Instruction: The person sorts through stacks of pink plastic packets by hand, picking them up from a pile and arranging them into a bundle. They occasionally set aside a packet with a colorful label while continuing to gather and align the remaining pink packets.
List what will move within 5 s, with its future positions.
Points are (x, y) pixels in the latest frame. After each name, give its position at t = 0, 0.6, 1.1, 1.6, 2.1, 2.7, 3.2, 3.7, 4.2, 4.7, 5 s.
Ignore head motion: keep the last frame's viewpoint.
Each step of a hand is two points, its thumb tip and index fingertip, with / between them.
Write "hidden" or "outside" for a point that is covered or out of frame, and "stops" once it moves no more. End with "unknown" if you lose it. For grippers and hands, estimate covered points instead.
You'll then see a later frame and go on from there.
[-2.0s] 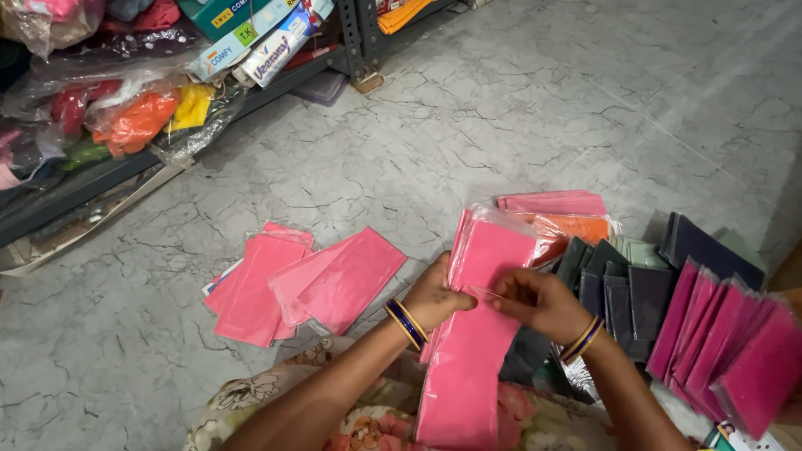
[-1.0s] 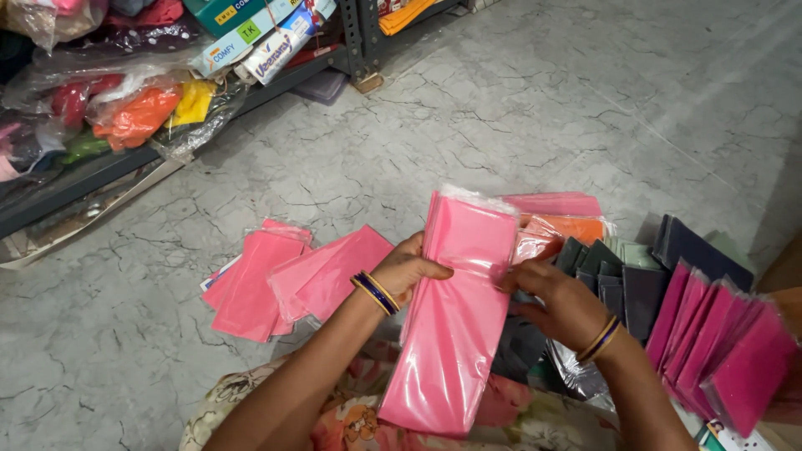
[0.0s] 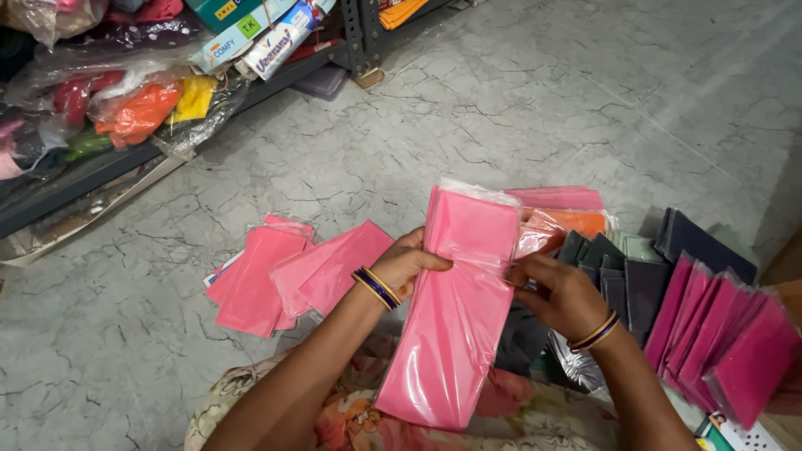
bundle of pink plastic packets: (464, 273) (467, 274) (466, 274) (465, 272) (458, 272) (463, 278) (501, 295) (510, 308) (502, 314) (468, 284) (462, 280)
left hand: (448, 265)/(454, 236) (451, 265)/(456, 239) (450, 266)/(456, 240) (449, 260)/(452, 236) (443, 259)/(442, 236) (437, 235)/(454, 236) (465, 250)/(484, 243) (470, 272)/(477, 257) (468, 258)/(487, 264) (442, 237)/(458, 246) (443, 242)/(447, 239)
right hand: (515, 297)/(515, 279) (517, 303)/(514, 282) (518, 307)/(513, 286) (514, 289)/(519, 280) (513, 280)/(510, 271) (506, 277)/(511, 268) (539, 256)/(550, 253) (577, 237)/(584, 243) (568, 236)/(576, 228) (517, 265)/(501, 264) (511, 265)/(509, 269)

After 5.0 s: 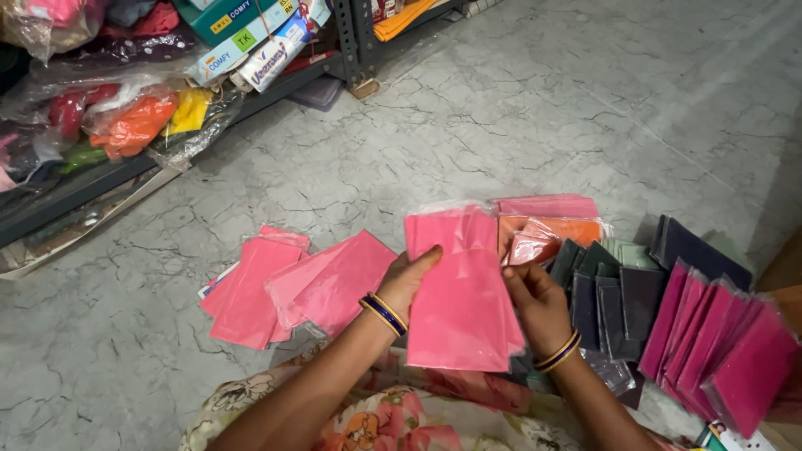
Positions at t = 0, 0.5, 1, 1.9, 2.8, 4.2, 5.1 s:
bundle of pink plastic packets: (459, 288) (450, 283) (452, 290) (436, 257) (462, 272) (454, 267) (475, 271)
left hand: (439, 250)/(443, 247) (432, 246)/(437, 241) (438, 249)/(442, 247) (419, 231)/(419, 221) (459, 270)/(442, 235) (439, 254)/(438, 243) (443, 266)/(434, 243)
right hand: (507, 273)/(506, 276) (493, 287)/(495, 266) (492, 300)/(506, 298) (462, 339)/(482, 257) (491, 285)/(499, 247) (491, 282)/(497, 274) (508, 279)/(497, 282)

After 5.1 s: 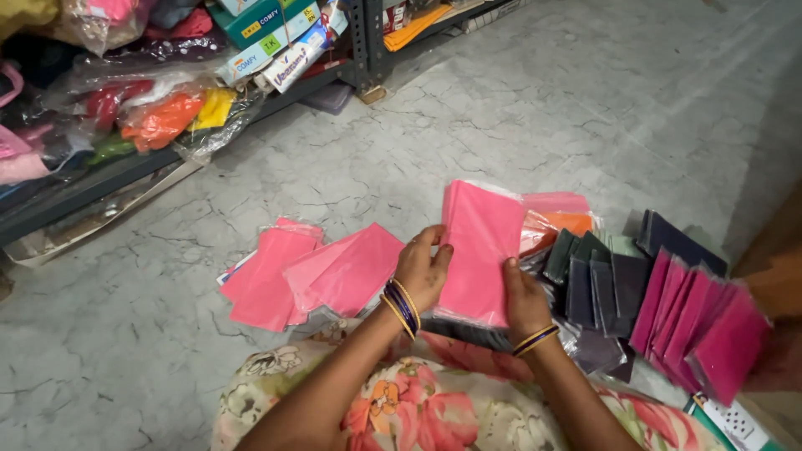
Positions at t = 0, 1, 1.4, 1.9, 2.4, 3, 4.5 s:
bundle of pink plastic packets: (479, 254) (457, 268) (459, 270) (456, 262) (469, 255) (533, 223) (469, 226)
pink plastic packet: (357, 268) (357, 268) (357, 268) (362, 249) (381, 215) (464, 257) (439, 289)
left hand: (449, 248)/(440, 226) (424, 251)/(423, 252) (427, 249)/(420, 257) (346, 264)/(325, 250) (360, 221)/(352, 213) (433, 255)/(437, 239) (412, 216)/(418, 214)
right hand: (510, 262)/(499, 267) (485, 272)/(477, 280) (486, 272)/(478, 283) (486, 266)/(479, 275) (500, 260)/(490, 270) (542, 254)/(523, 249) (493, 271)/(483, 267)

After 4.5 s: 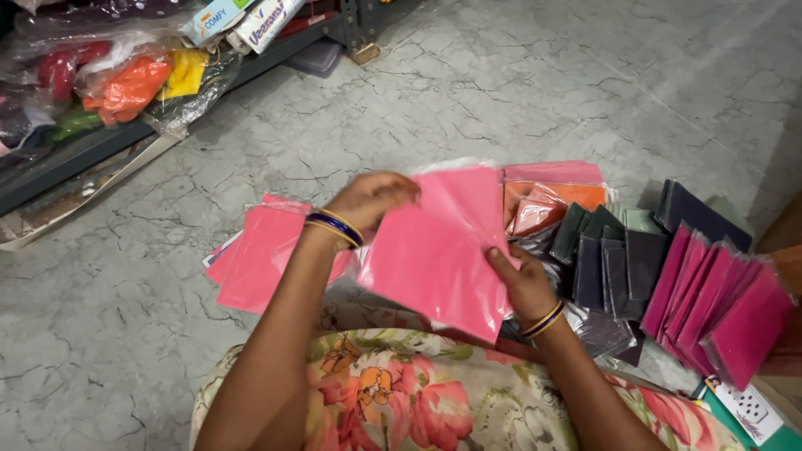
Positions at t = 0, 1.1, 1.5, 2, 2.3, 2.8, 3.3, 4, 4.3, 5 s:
bundle of pink plastic packets: (466, 207) (407, 189) (413, 168) (493, 213) (490, 214) (452, 220) (480, 226) (492, 230) stops
pink plastic packet: (435, 273) (486, 242) (464, 240) (461, 303) (455, 309) (496, 290) (481, 345) (462, 352) stops
left hand: (407, 199)/(413, 196) (400, 176)/(404, 176) (429, 195)/(416, 182) (463, 277)/(468, 227) (470, 248)/(468, 233) (430, 197)/(439, 201) (472, 223)/(456, 218) (477, 283)/(470, 234) (477, 283)/(470, 236) (474, 270)/(468, 238)
right hand: (492, 252)/(482, 248) (559, 239)/(553, 241) (517, 262)/(521, 262) (538, 242)/(537, 226) (506, 262)/(508, 249) (565, 236)/(565, 226) (507, 262)/(505, 254) (500, 270)/(501, 260) (494, 271)/(498, 265) (490, 279)/(496, 276)

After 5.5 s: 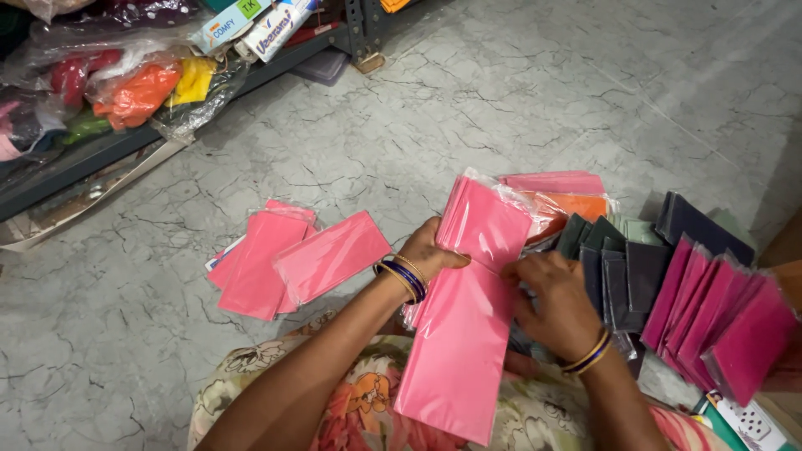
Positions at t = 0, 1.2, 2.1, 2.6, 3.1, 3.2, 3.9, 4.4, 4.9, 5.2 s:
bundle of pink plastic packets: (482, 232) (483, 230) (480, 218) (497, 226) (507, 227) (513, 227) (522, 224) (530, 222) (507, 284) (510, 291)
pink plastic packet: (460, 351) (452, 346) (467, 331) (476, 340) (481, 343) (484, 343) (496, 334) (496, 339) (500, 331) (506, 325)
left hand: (467, 260)/(456, 225) (465, 256)/(461, 227) (462, 245)/(455, 222) (477, 255)/(473, 228) (483, 257)/(459, 190) (490, 259)/(481, 192) (492, 291)/(497, 213) (487, 296)/(499, 219) (482, 305)/(501, 261) (486, 306)/(508, 254)
right hand: (519, 300)/(507, 279) (520, 289)/(522, 276) (512, 277)/(520, 272) (517, 269)/(528, 246) (528, 264)/(538, 259) (530, 262)/(542, 258) (558, 254)/(568, 250) (559, 256)/(569, 259) (558, 254)/(566, 250) (573, 246)/(581, 247)

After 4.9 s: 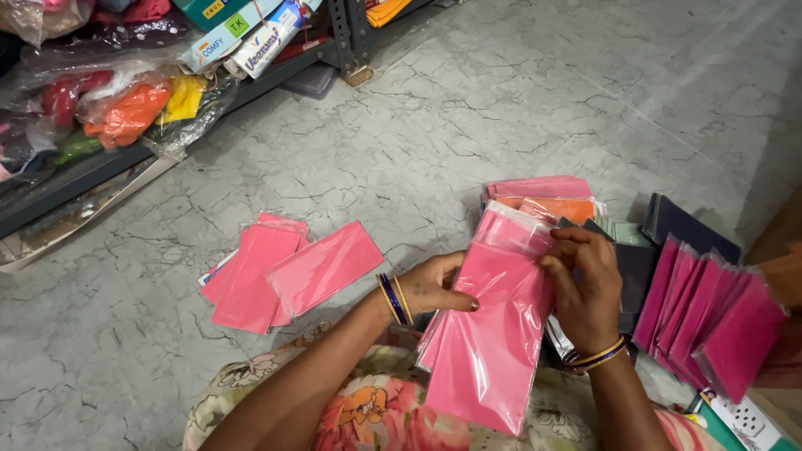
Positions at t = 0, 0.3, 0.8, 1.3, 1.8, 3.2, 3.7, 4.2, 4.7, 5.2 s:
bundle of pink plastic packets: (499, 288) (501, 295) (518, 306) (521, 314) (514, 309) (441, 241) (442, 232) (442, 236) (458, 261) (455, 266)
pink plastic packet: (493, 335) (498, 329) (534, 326) (532, 324) (522, 315) (444, 248) (445, 236) (445, 240) (458, 264) (455, 269)
left hand: (475, 310)/(492, 266) (478, 310)/(499, 258) (490, 323)/(513, 270) (493, 329)/(507, 239) (482, 319)/(476, 217) (408, 208)/(417, 206) (414, 207)/(414, 200) (422, 225)/(416, 206) (442, 242)/(441, 230) (438, 239)/(438, 233)
right hand: (546, 257)/(554, 253) (560, 249)/(568, 250) (571, 243)/(571, 239) (580, 240)/(576, 240) (576, 235)/(573, 225) (463, 336)/(486, 246) (471, 315)/(487, 242) (475, 310)/(489, 245) (492, 285)/(499, 248) (489, 290)/(500, 266)

